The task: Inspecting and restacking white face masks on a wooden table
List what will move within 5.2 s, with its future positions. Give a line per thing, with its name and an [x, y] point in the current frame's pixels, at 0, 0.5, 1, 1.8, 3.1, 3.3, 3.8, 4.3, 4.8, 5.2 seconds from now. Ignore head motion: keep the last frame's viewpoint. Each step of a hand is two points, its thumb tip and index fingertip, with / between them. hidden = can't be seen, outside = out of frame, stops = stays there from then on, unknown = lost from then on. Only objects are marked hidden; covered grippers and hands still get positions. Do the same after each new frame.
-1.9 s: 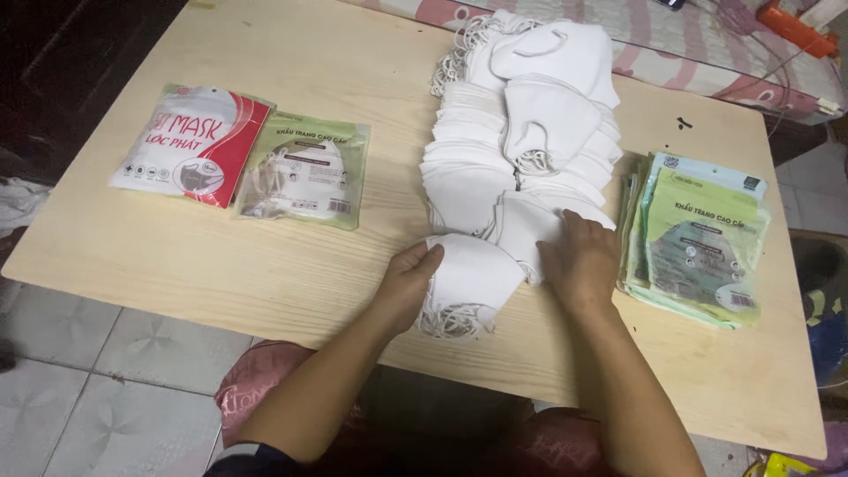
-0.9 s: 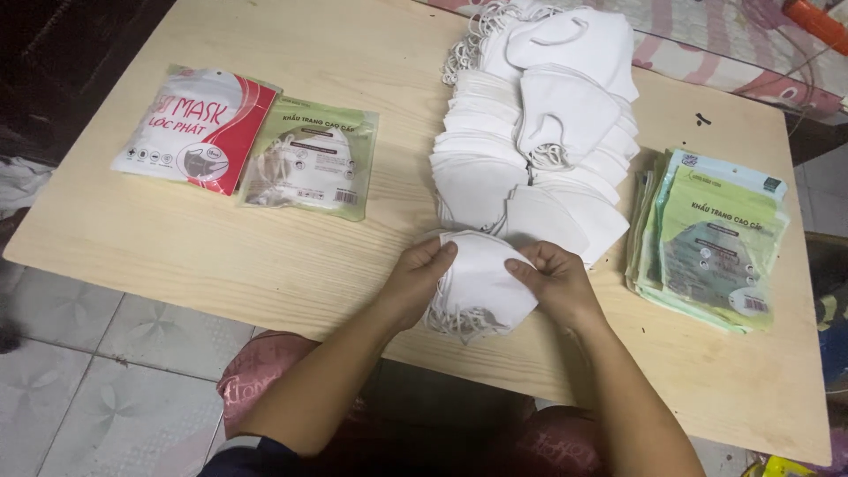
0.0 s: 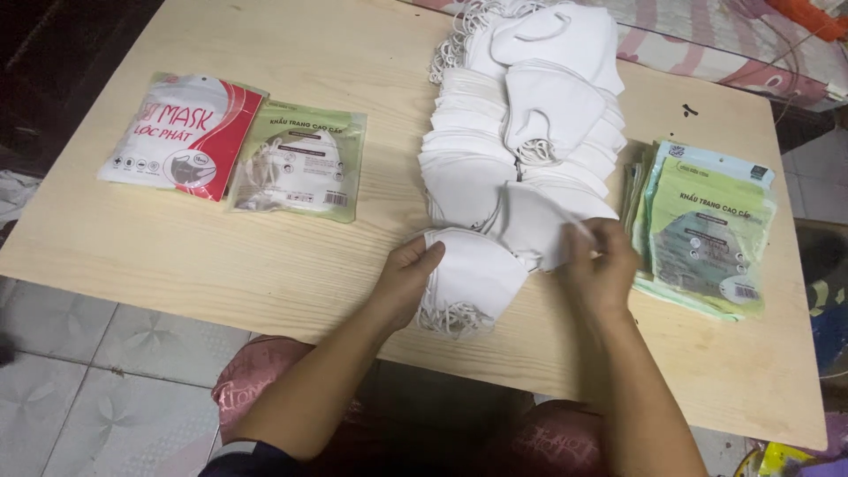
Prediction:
white face mask: [543, 225] [494, 270] hidden hidden hidden hidden hidden hidden hidden hidden
white face mask: hidden [530, 215] [530, 215] [563, 227] hidden hidden hidden hidden hidden hidden
white face mask: hidden hidden hidden hidden [514, 256] [494, 278] hidden hidden hidden hidden
white face mask: hidden hidden hidden hidden hidden [525, 215] [525, 215] [532, 228] [493, 281] [484, 283]
left hand: [440, 243]/[451, 238] [442, 240]/[454, 236] [444, 246]/[454, 240] [446, 247]/[455, 241] [441, 252]/[447, 234] [439, 249]/[451, 234] [442, 246]/[450, 238] [440, 245]/[458, 236] [434, 251]/[446, 222] [448, 261]/[444, 219]
right hand: [570, 229]/[582, 226] [517, 250]/[525, 251] [532, 233]/[544, 229] [612, 228]/[628, 227] [560, 241]/[562, 238] [525, 255]/[525, 252] [518, 238]/[526, 236] [568, 222]/[572, 223] [521, 258]/[524, 253] [510, 257]/[509, 257]

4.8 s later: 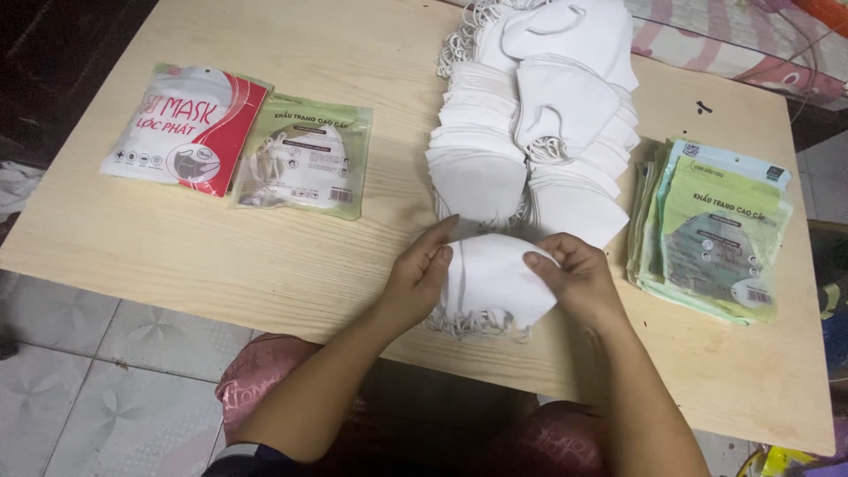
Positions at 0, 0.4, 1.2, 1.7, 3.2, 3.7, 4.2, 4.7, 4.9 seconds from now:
stack of white face masks: [480, 285] [483, 286] [459, 283] [536, 219] stops
stack of white face masks: hidden hidden [424, 221] [468, 268] [477, 291] stops
white face mask: hidden hidden hidden hidden [544, 226] [544, 226] [544, 230] [500, 285] [488, 289]
left hand: [441, 249]/[453, 219] [455, 260]/[451, 216] [372, 200]/[374, 180] [443, 237]/[452, 229] [455, 252]/[471, 250] [458, 253]/[471, 249] [449, 251]/[462, 243] [448, 245]/[461, 238] [453, 249]/[467, 244]
right hand: [529, 256]/[531, 252] [517, 256]/[517, 255] [456, 290]/[476, 250] [538, 233]/[574, 192] [497, 272]/[500, 264] [543, 234]/[559, 208] [562, 238]/[571, 231] [505, 260]/[511, 260] [493, 270]/[499, 271]

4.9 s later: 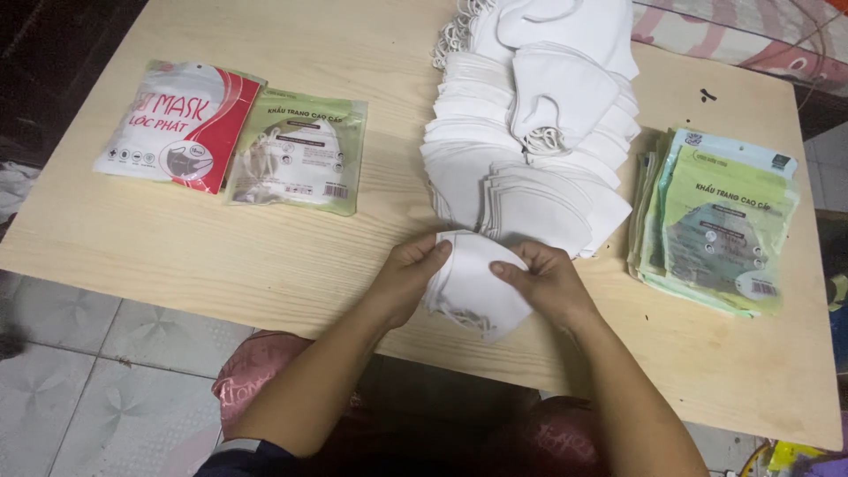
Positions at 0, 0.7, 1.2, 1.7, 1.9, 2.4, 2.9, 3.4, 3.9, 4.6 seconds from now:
white face mask: [543, 219] [536, 222] [556, 222] [485, 280] [479, 283] hidden hidden hidden hidden hidden
white face mask: hidden hidden hidden [542, 217] [542, 217] [534, 221] [534, 223] [488, 276] [474, 278] hidden
white face mask: hidden hidden hidden hidden hidden hidden hidden [538, 215] [538, 215] [527, 228]
right hand: [490, 265]/[496, 266] [539, 237]/[560, 204] [585, 222]/[598, 221] [489, 261]/[494, 258] [484, 265]/[490, 263] [539, 233]/[560, 203] [572, 220]/[573, 218] [495, 250]/[500, 251] [484, 254]/[485, 251] [544, 228]/[553, 228]

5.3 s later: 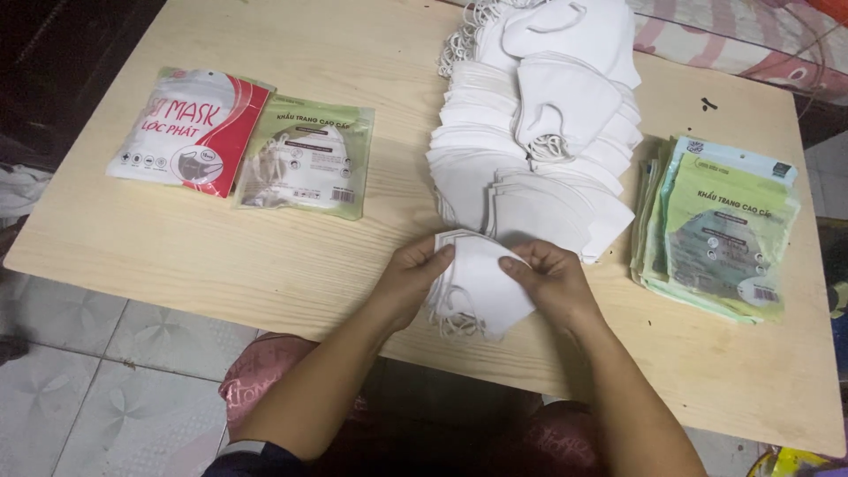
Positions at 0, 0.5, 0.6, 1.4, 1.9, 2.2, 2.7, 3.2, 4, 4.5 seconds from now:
white face mask: [542, 221] [542, 221] [542, 221] [542, 221] [536, 224] [533, 230] [509, 271] hidden hidden hidden
left hand: [453, 247]/[464, 235] [466, 257]/[473, 245] [461, 254]/[468, 247] [462, 266]/[477, 252] [457, 265]/[473, 251] [453, 265]/[471, 251] [451, 237]/[465, 240] [444, 248]/[456, 252] stops
right hand: [501, 262]/[503, 258] [493, 264]/[497, 260] [492, 264]/[497, 259] [493, 262]/[504, 242] [548, 239]/[568, 216] [549, 235]/[561, 228] [521, 264]/[531, 248] [540, 231]/[559, 210] [542, 240]/[567, 204] [561, 222]/[561, 212]

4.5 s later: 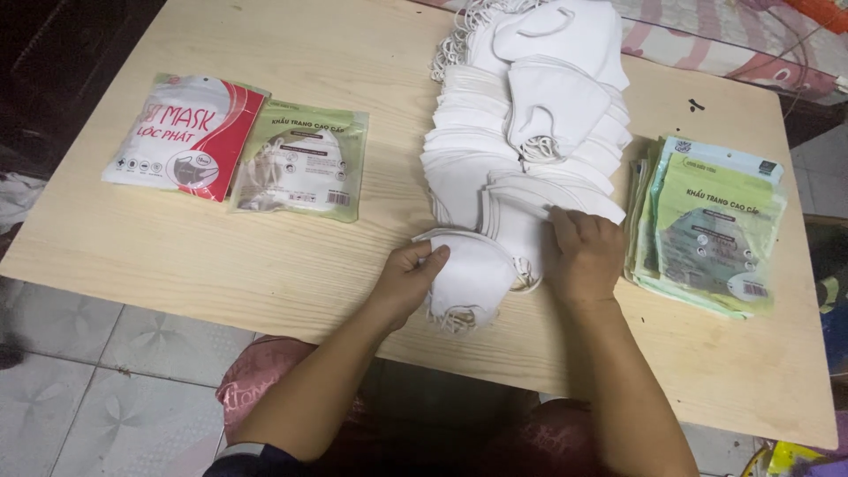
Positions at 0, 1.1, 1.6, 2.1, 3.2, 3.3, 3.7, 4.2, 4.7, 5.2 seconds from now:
white face mask: [523, 228] [492, 281] [508, 254] [486, 286] hidden hidden hidden hidden hidden hidden
white face mask: hidden hidden hidden [531, 217] [521, 221] [521, 221] [518, 224] [539, 256] [484, 279] hidden
left hand: [442, 248]/[453, 249] [441, 241]/[457, 262] [442, 251]/[455, 256] [457, 260]/[467, 264] [446, 255]/[456, 257] [446, 255]/[457, 256] [447, 252]/[456, 254] [446, 245]/[457, 247] [455, 251]/[466, 251] [450, 250]/[461, 254]
right hand: [553, 222]/[553, 212] [513, 258]/[515, 249] [531, 234]/[531, 223] [502, 261]/[502, 255] [531, 240]/[549, 209] [531, 240]/[554, 210] [529, 238]/[547, 225] [548, 248]/[557, 239] [482, 260]/[492, 263] [541, 241]/[560, 212]

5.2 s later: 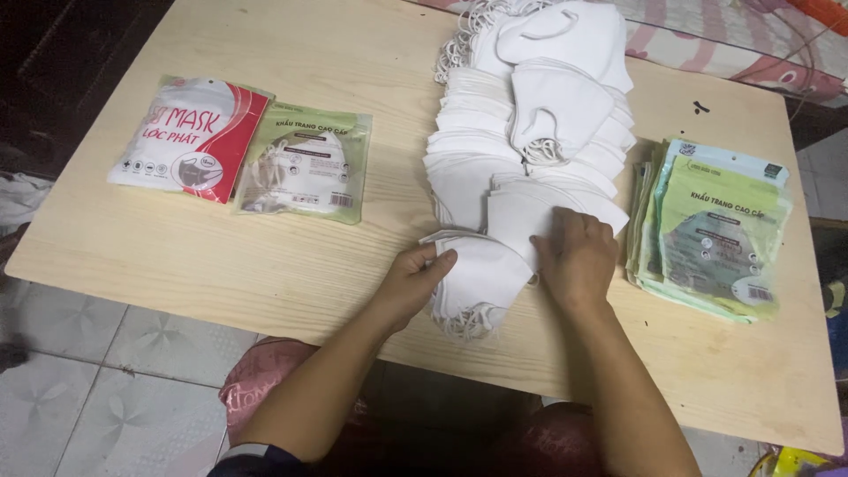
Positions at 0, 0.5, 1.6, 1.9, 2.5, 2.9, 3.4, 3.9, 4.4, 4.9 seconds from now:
stack of white face masks: [478, 280] [473, 278] [476, 278] [474, 272] [483, 264] [475, 252] stops
white face mask: [527, 221] [566, 214] [487, 276] [482, 271] hidden hidden hidden hidden hidden hidden
white face mask: hidden hidden [539, 214] [539, 214] [533, 217] [567, 223] [502, 259] [486, 259] hidden hidden
left hand: [453, 251]/[464, 254] [451, 248]/[462, 248] [450, 247]/[459, 243] [444, 239]/[453, 235] [458, 238]/[465, 230] [459, 230]/[463, 215] [443, 230]/[454, 220] [454, 236]/[463, 226] [442, 230]/[451, 221] [445, 240]/[465, 226]
right hand: [544, 242]/[563, 213] [579, 228]/[603, 222] [494, 270]/[500, 253] [529, 263]/[532, 252] [541, 238]/[556, 222] [602, 226]/[616, 227] [522, 244]/[529, 241] [502, 247]/[512, 249] [546, 235]/[578, 199] [558, 231]/[569, 223]

